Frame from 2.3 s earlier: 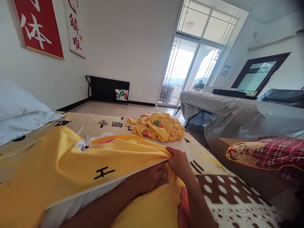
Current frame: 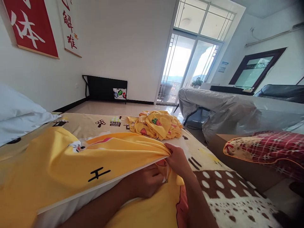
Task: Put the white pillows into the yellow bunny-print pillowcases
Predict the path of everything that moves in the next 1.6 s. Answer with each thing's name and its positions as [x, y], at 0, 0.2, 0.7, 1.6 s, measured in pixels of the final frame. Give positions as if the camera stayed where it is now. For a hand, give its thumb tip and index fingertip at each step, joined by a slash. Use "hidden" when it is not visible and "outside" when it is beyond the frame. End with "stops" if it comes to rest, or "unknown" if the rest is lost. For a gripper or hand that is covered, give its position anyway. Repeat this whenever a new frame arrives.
left hand: [159, 180]/[158, 183] [161, 180]/[160, 179] [159, 176]/[165, 171] [158, 174]/[165, 173]

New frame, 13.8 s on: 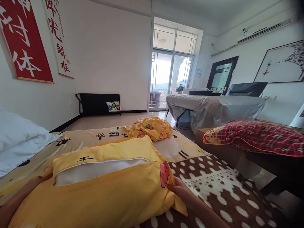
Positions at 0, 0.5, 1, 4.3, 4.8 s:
yellow bunny-print pillowcase: [102, 185] [76, 196] [71, 201] [96, 178] [95, 182]
white pillow: [97, 170] [69, 183] [55, 187] [91, 200] [93, 199]
right hand: [165, 185]/[163, 181] [152, 172]/[156, 174] [148, 161]/[147, 153] [166, 200]/[167, 199] [168, 196]/[169, 202]

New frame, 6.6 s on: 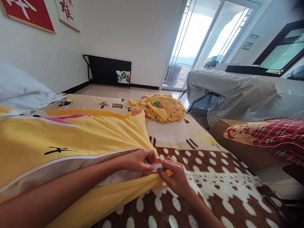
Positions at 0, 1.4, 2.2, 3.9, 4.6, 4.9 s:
left hand: [154, 170]/[155, 166] [146, 175]/[155, 179] [143, 170]/[146, 170] [148, 168]/[149, 170] [149, 162]/[154, 159] [150, 165]/[149, 164]
right hand: [159, 167]/[166, 178] [156, 167]/[159, 160] [156, 159]/[156, 158] [156, 162]/[154, 155] [152, 160]/[155, 162] [155, 156]/[155, 154]

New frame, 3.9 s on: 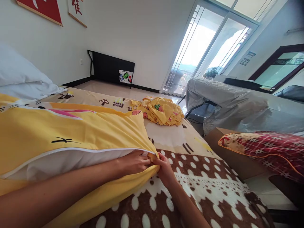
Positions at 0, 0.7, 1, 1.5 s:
left hand: [145, 168]/[146, 170] [147, 162]/[151, 159] [147, 165]/[146, 164] [145, 163]/[144, 168]
right hand: [154, 162]/[152, 156] [150, 160]/[153, 163] [154, 157]/[153, 155] [154, 155]/[155, 152]

